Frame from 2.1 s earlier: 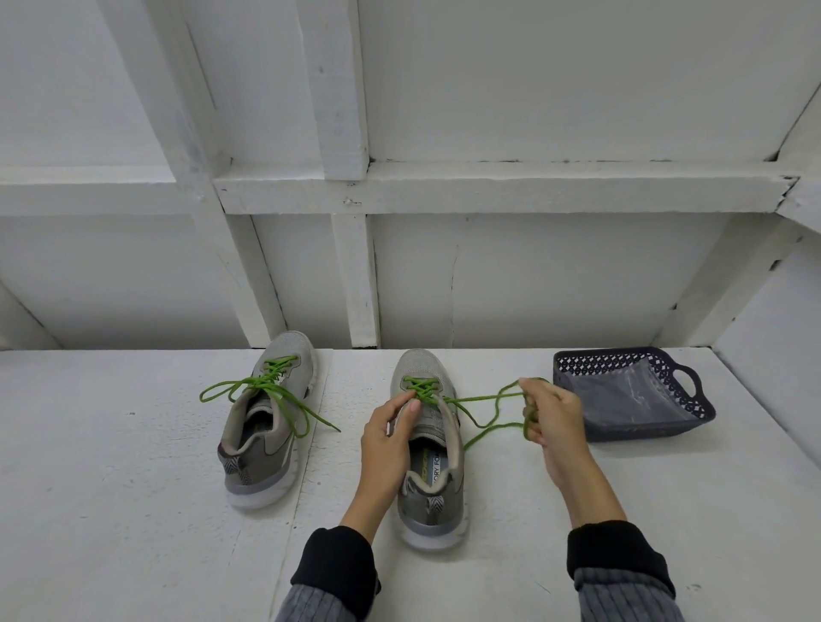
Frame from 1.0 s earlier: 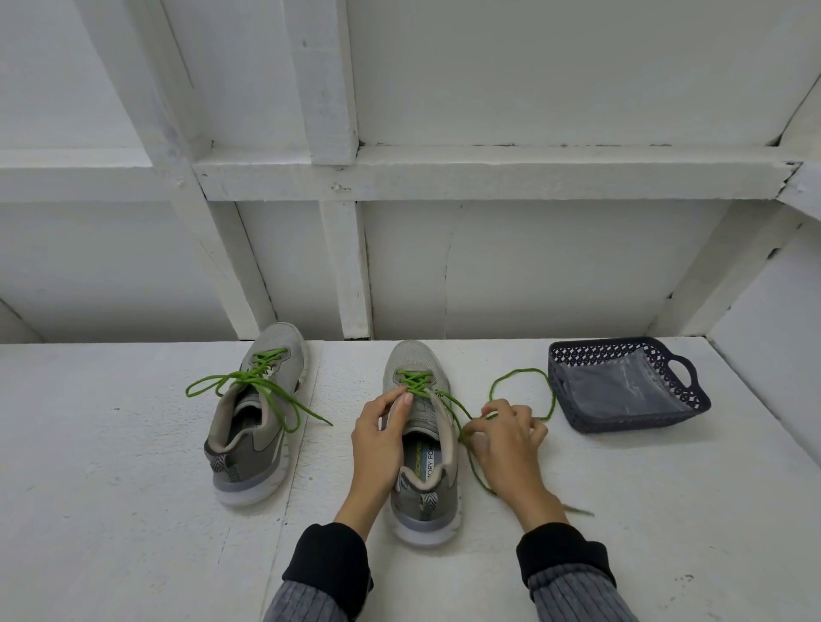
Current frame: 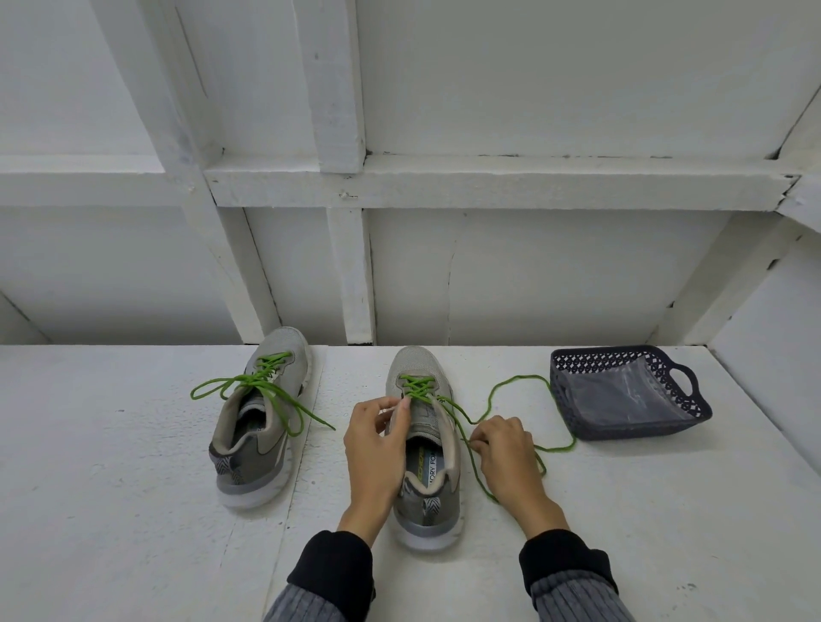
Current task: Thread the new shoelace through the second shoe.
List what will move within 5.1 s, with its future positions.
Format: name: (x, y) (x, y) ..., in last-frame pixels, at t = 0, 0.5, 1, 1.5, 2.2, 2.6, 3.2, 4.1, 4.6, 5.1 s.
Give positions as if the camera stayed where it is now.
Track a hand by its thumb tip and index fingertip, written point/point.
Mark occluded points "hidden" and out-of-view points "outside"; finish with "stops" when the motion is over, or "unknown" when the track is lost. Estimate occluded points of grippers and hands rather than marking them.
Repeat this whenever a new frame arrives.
green shoelace: (462, 413) (419, 390) (416, 391) (415, 390) (424, 396) (424, 394) (421, 387) stops
left hand: (405, 399)/(405, 401) (389, 403)/(402, 407) (389, 405)/(402, 405) (388, 403)/(404, 401) (345, 375)/(351, 386) (364, 376)/(380, 389) (321, 364)/(329, 375) (369, 391)/(375, 404) (351, 402)/(359, 409) (345, 385)/(353, 385)
right hand: (475, 436)/(469, 439) (420, 399)/(413, 391) (420, 404)/(418, 395) (412, 403)/(411, 394) (434, 410)/(452, 401) (435, 408)/(446, 420) (441, 399)/(448, 415) (461, 401)/(457, 410) (457, 400)/(453, 408) (461, 402)/(456, 400)

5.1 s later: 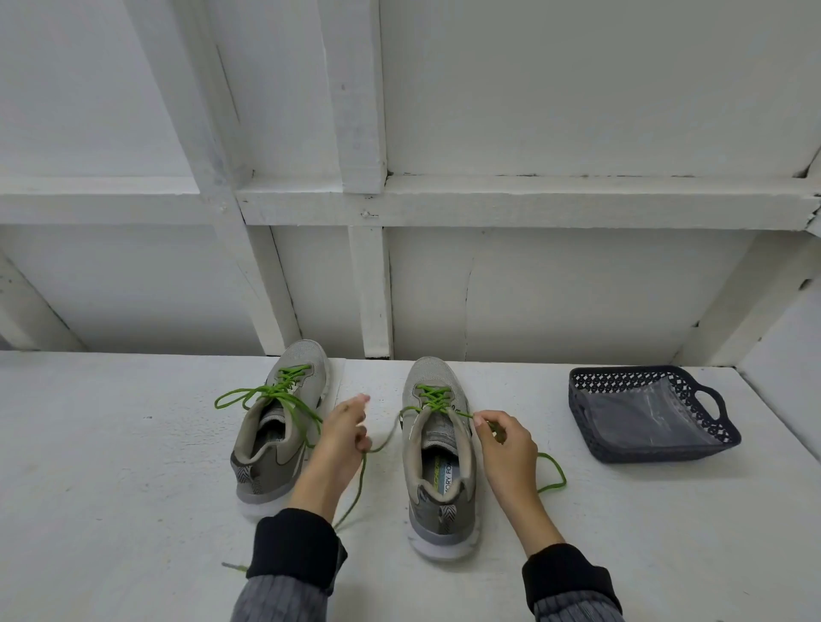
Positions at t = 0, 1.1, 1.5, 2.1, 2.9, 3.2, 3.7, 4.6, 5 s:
green shoelace: (436, 401) (439, 400) (439, 401) (444, 401) (453, 404) (441, 403) (438, 401) (443, 410) (440, 409)
left hand: (362, 398)/(370, 399) (406, 388)/(416, 395) (416, 413)/(405, 373) (425, 399)/(437, 394) (447, 404)/(453, 401) (434, 410)/(442, 405) (452, 414)/(455, 412) (441, 422)/(439, 408) (423, 431)/(411, 432)
right hand: (477, 418)/(472, 416) (474, 384)/(471, 389) (472, 398)/(463, 394) (462, 403)/(462, 399) (468, 395)/(473, 394) (453, 421)/(468, 405) (466, 435)/(464, 421) (479, 402)/(469, 407) (474, 426)/(472, 440)

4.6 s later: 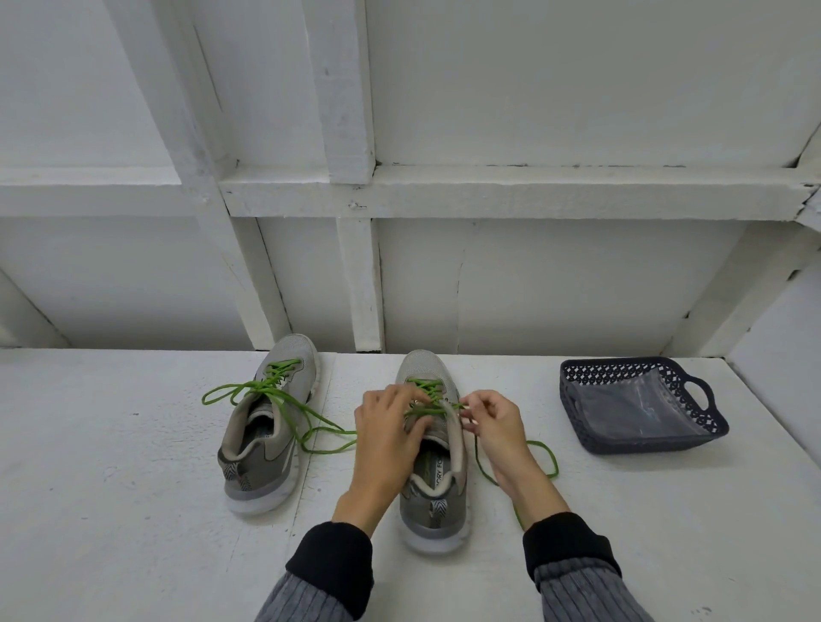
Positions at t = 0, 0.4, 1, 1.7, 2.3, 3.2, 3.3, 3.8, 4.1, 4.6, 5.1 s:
green shoelace: (434, 404) (431, 403) (441, 406) (465, 421) (488, 464) (473, 434) (468, 423) (458, 410) (447, 400) (441, 399) (427, 397)
left hand: (432, 416)/(429, 402) (414, 425)/(401, 426) (412, 420)/(383, 402) (410, 420)/(410, 397) (409, 418)/(415, 402) (410, 416)/(415, 403) (408, 418)/(414, 403) (420, 410)/(417, 392) (435, 405)/(436, 385) (422, 405)/(424, 397) (417, 415)/(412, 410)
right hand: (470, 395)/(459, 401) (465, 419)/(463, 433) (474, 418)/(473, 437) (507, 457)/(514, 484) (524, 517)/(541, 523) (500, 436)/(504, 444) (495, 418)/(498, 426) (484, 361)/(482, 361) (475, 366)/(476, 362) (478, 383)/(488, 378) (441, 405)/(432, 402)

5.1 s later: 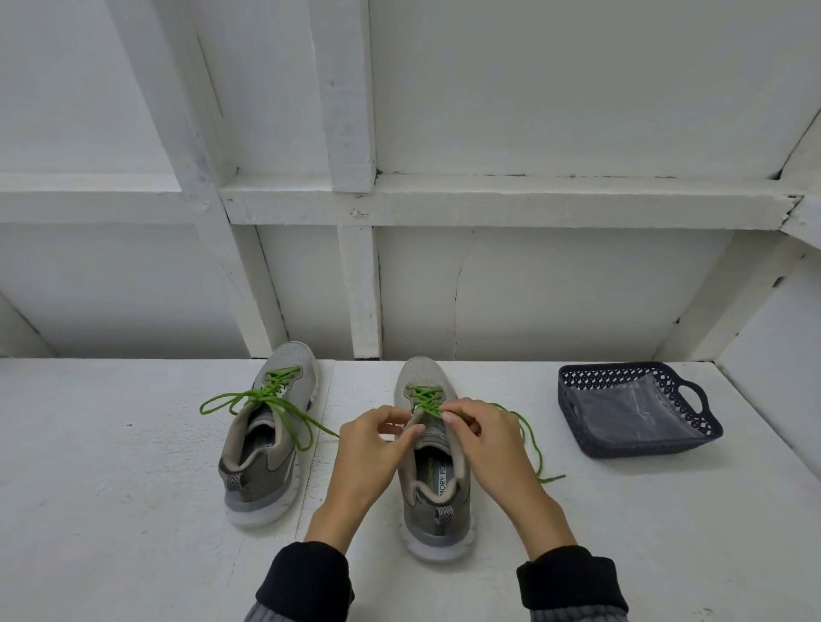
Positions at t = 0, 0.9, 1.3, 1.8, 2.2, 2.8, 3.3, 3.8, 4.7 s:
left hand: (421, 422)/(415, 417) (402, 413)/(414, 413) (404, 411)/(411, 419) (353, 406)/(363, 412) (397, 416)/(399, 424) (394, 409)/(397, 408) (349, 389)/(353, 395) (399, 417)/(404, 427) (427, 386)/(426, 393)
right hand: (445, 412)/(436, 409) (415, 414)/(417, 413) (417, 418)/(419, 418) (443, 428)/(467, 414) (441, 431)/(454, 428) (443, 429)/(454, 428) (441, 428)/(453, 427) (461, 422)/(455, 427) (432, 401)/(437, 380)

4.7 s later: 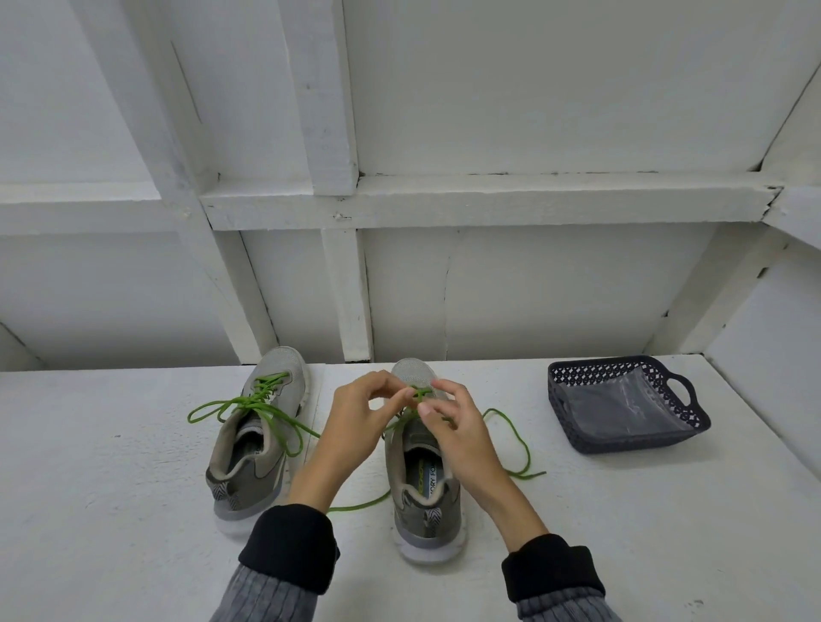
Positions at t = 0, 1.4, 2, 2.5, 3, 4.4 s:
left hand: (413, 388)/(413, 395) (400, 391)/(404, 368) (427, 415)/(433, 394) (426, 426)/(432, 416) (438, 417)/(441, 422) (410, 433)/(394, 433)
right hand: (418, 403)/(423, 382) (445, 405)/(430, 401) (443, 410)/(443, 408) (450, 429)/(448, 431) (456, 433)/(449, 429) (466, 446)/(470, 459)

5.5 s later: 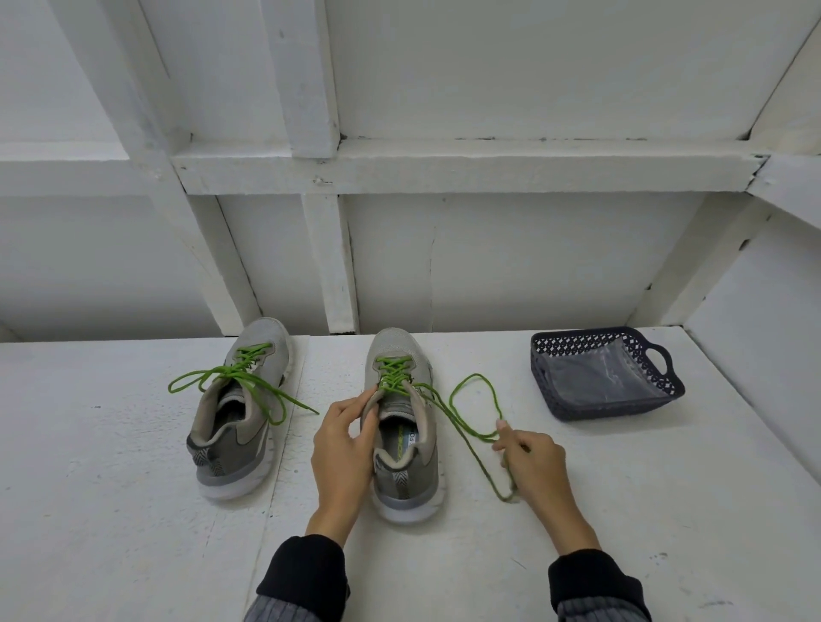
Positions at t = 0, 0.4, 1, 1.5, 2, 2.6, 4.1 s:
green shoelace: (443, 404) (451, 406) (433, 390) (399, 372) (396, 373) (393, 367) (401, 379)
left hand: (376, 404)/(378, 383) (382, 402)/(384, 383) (386, 405)/(381, 405) (374, 403)/(379, 412) (375, 403)/(381, 412) (367, 396)/(378, 398) (327, 363)/(325, 382)
right hand: (499, 422)/(495, 455) (508, 431)/(500, 430) (460, 381)/(446, 376) (408, 391)/(394, 390) (394, 397)/(394, 385) (385, 396)/(386, 384) (413, 405)/(433, 402)

